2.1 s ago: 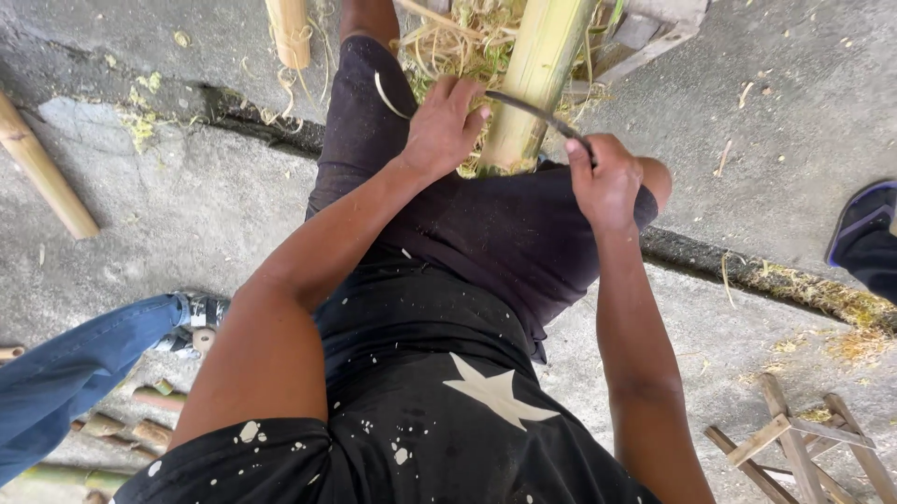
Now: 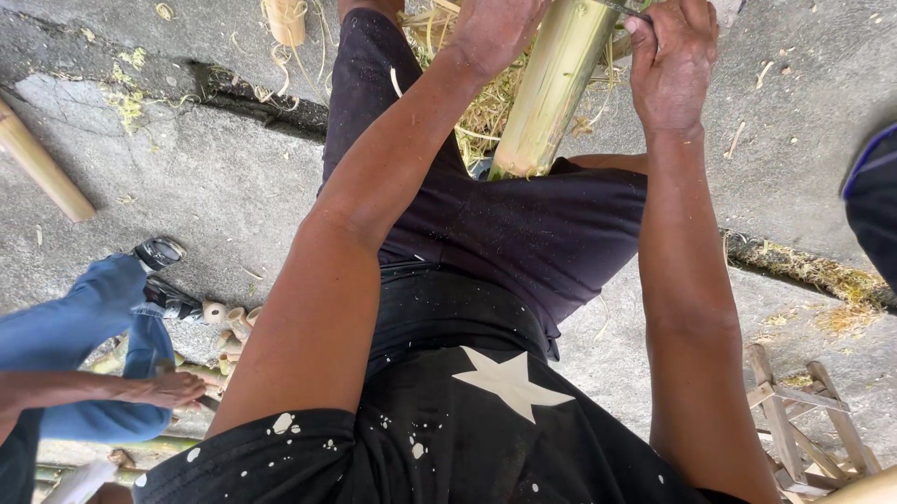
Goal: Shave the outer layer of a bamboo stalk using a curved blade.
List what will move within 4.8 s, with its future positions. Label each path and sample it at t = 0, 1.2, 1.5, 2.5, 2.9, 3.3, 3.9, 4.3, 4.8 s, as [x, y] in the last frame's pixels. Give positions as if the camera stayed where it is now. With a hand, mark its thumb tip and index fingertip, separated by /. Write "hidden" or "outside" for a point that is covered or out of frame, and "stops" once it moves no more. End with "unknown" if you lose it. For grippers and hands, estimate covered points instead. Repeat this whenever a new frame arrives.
curved sickle blade: [617, 7] [569, 50] [564, 61] [555, 95] [551, 101] [553, 87] [559, 86] [558, 85] [555, 72]
right hand: [628, 23]/[640, 25] [587, 73]/[606, 82] [583, 74]/[605, 84] [567, 108]/[589, 117] [566, 114]/[588, 125] [569, 104]/[591, 114] [573, 99]/[595, 107] [573, 97]/[594, 102] [572, 90]/[594, 98]

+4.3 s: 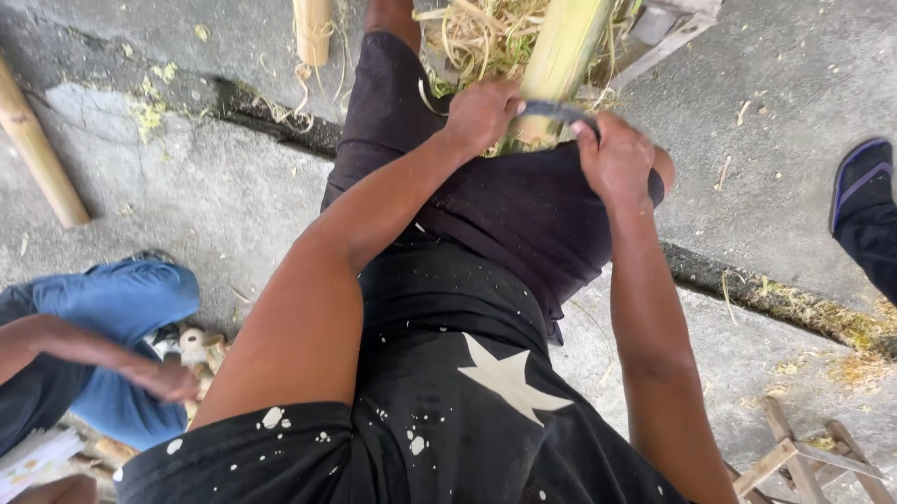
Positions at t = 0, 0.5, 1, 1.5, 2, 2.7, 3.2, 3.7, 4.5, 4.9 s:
curved sickle blade: [561, 112] [558, 100] [570, 62] [574, 68] [581, 69] [580, 87] outside outside [579, 90] outside
left hand: [521, 103]/[511, 108] [520, 96]/[508, 105] [528, 60]/[510, 64] [532, 66]/[511, 70] [541, 60]/[524, 55] [530, 93]/[519, 90] unknown
right hand: [574, 121]/[593, 127] [572, 115]/[593, 124] [583, 79]/[599, 92] [583, 81]/[604, 94] [591, 84]/[611, 98] [599, 101]/[612, 105] outside outside [599, 103]/[613, 109] [651, 21]/[656, 45]

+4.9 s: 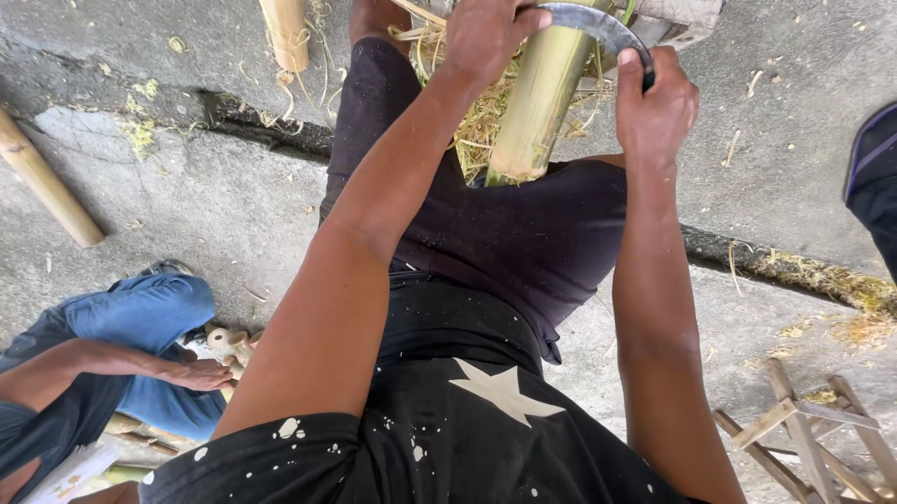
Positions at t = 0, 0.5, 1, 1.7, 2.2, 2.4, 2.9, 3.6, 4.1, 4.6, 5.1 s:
curved sickle blade: [600, 25] [565, 81] [578, 52] outside outside outside [536, 120] [526, 134] [556, 83] [537, 120] [560, 73]
left hand: [549, 22]/[538, 13] [518, 78]/[497, 80] [529, 52]/[505, 57] outside unknown
right hand: [626, 56]/[634, 78] [590, 100]/[605, 114] [601, 80]/[615, 94] outside outside [625, 6]/[622, 34] [557, 124]/[567, 126] [546, 144]/[555, 149] [572, 91]/[580, 101] [552, 132]/[560, 134] [594, 98]/[600, 81]

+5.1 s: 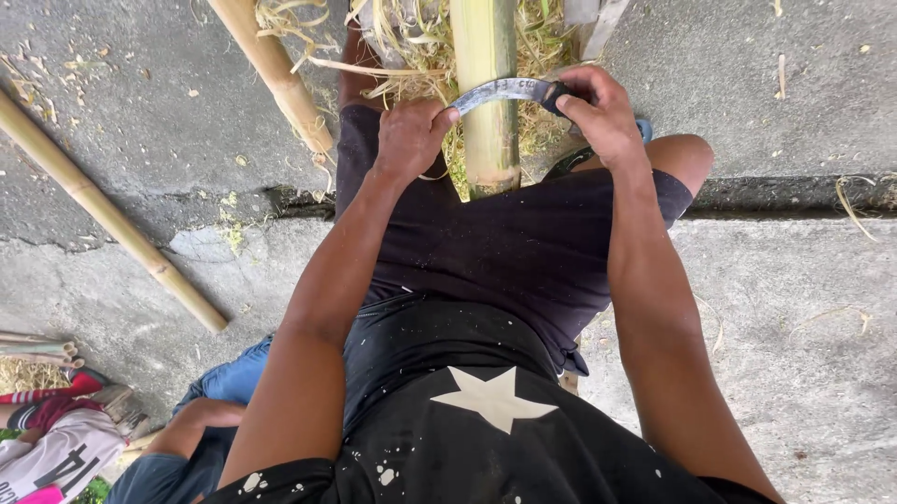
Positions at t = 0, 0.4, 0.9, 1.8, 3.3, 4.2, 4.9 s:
curved sickle blade: [516, 88] [519, 84] [517, 69] [522, 81] outside outside outside
left hand: [458, 111]/[435, 126] [457, 108]/[436, 122] [460, 110]/[438, 130] [460, 96]/[447, 116] outside outside outside
right hand: [557, 99]/[561, 81] [564, 95]/[561, 82] [580, 84]/[600, 72] [584, 47]/[578, 58] outside outside outside

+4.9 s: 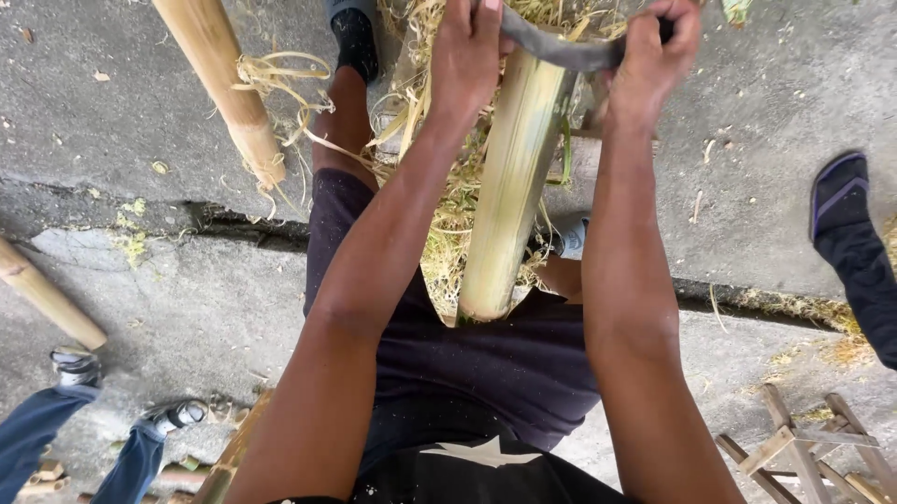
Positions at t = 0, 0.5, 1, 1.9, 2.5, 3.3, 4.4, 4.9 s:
curved sickle blade: [576, 56] [574, 63] [565, 98] [568, 96] [572, 46] [562, 112] [573, 64] [563, 74]
left hand: [493, 8]/[499, 17] [489, 13]/[498, 34] [482, 33]/[492, 50] [484, 38]/[494, 58] [488, 5]/[501, 27] [475, 63]/[485, 89] outside/[497, 19] [480, 42]/[451, 62]
right hand: [640, 28]/[651, 27] [644, 34]/[655, 30] [636, 59]/[651, 47] [643, 53]/[657, 42] [654, 5]/outside [636, 82]/[648, 75] [589, 98]/[645, 24] [573, 133]/[593, 124]

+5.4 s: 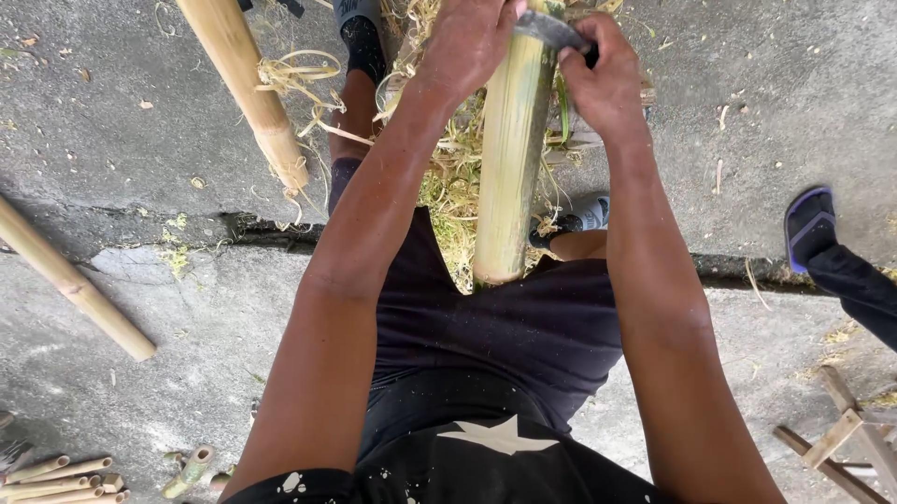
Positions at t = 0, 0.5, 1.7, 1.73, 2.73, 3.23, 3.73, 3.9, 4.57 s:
curved sickle blade: [551, 29] [552, 49] [509, 182] [508, 185] [524, 44] [565, 70] [521, 124] [514, 145] [506, 237]
left hand: [517, 3]/outside [505, 28]/[497, 31] [477, 174]/[459, 172] [477, 178]/[459, 174] unknown
right hand: [566, 52]/[574, 40] [565, 60]/[569, 48] [524, 198]/[530, 184] [524, 201]/[530, 187] [537, 61]/[547, 53] [539, 57]/[552, 57] [527, 135]/[531, 123] [521, 154]/[535, 153] [519, 243]/[532, 230]

